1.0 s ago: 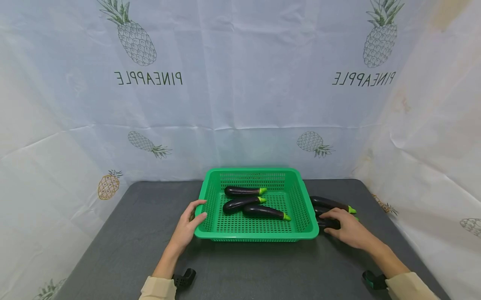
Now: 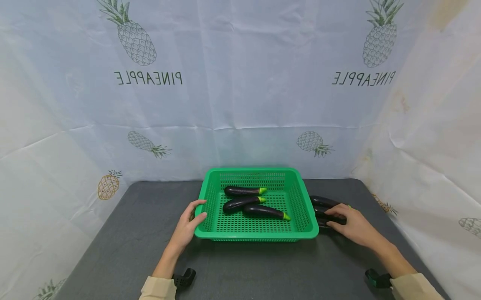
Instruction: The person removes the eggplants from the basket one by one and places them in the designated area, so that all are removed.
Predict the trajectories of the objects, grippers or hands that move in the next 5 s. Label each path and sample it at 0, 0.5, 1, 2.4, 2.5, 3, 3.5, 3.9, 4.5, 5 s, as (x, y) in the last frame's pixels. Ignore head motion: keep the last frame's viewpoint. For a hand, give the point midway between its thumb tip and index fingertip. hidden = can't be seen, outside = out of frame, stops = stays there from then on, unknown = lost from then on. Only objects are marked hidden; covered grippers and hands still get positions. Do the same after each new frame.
right hand: (328, 221) (329, 206) (316, 202) (304, 208) stops

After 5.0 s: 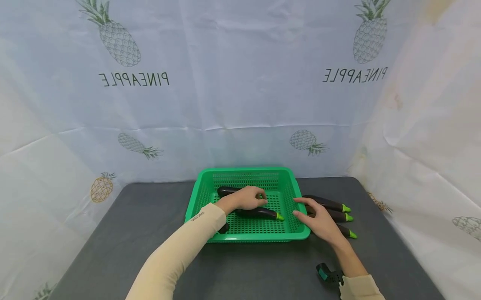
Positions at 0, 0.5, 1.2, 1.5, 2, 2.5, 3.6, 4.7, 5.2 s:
dark purple eggplant: (259, 212) (261, 214) (259, 214) (257, 206) (251, 193) (242, 185) (205, 183) (171, 191) (166, 195)
left hand: (269, 204) (269, 212) (269, 213) (268, 205) (261, 194) (250, 186) (212, 183) (177, 190) (170, 194)

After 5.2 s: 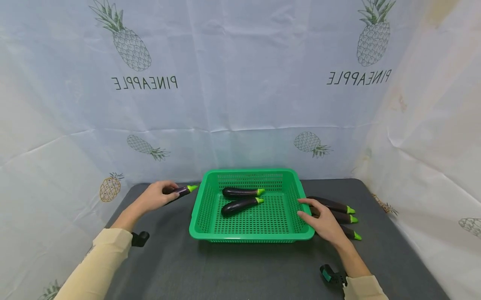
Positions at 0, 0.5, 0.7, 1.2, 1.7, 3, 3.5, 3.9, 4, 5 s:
dark purple eggplant: (174, 193) (173, 200) (175, 203) (181, 207) stops
left hand: (177, 193) (179, 202) (182, 205) (188, 210) (188, 208) (201, 181) (222, 175) (237, 174) (239, 174) (249, 187)

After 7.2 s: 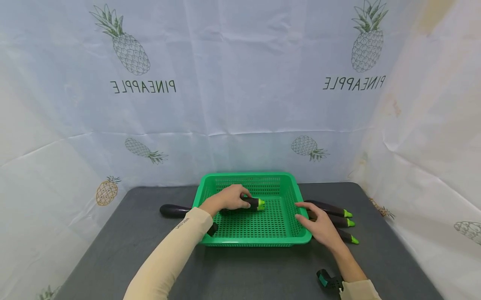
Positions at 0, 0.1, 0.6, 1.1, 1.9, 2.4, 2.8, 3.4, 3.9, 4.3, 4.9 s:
dark purple eggplant: (245, 200) (245, 199) (241, 196) (235, 198) (221, 195) (206, 192) (195, 192) (177, 197) (171, 202) (168, 208) (169, 213)
left hand: (251, 205) (251, 203) (247, 200) (242, 200) (226, 198) (210, 197) (197, 197) (179, 201) (172, 205) (168, 211) (173, 218)

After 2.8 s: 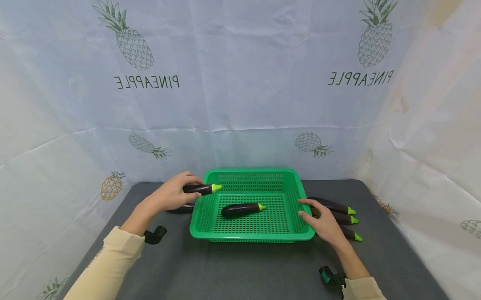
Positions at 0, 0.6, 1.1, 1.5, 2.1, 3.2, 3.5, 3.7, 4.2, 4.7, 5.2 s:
dark purple eggplant: (199, 189) (182, 193) (176, 197) (173, 204) (175, 210) (180, 214) (180, 212) (176, 216) stops
left hand: (200, 193) (182, 197) (176, 200) (172, 207) (177, 214) (184, 217) (184, 214) (181, 209) (182, 198) (190, 194) (206, 191)

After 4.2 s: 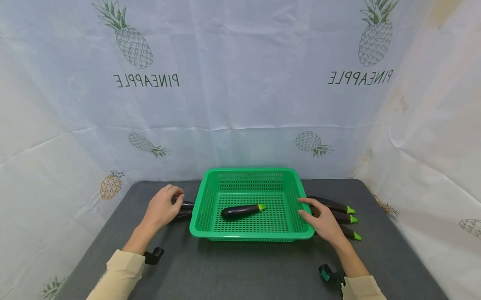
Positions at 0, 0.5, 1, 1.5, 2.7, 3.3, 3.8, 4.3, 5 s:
left hand: (182, 198) (190, 193) (206, 190) (226, 186) (252, 185) (255, 193) (258, 201) (259, 209) (258, 208)

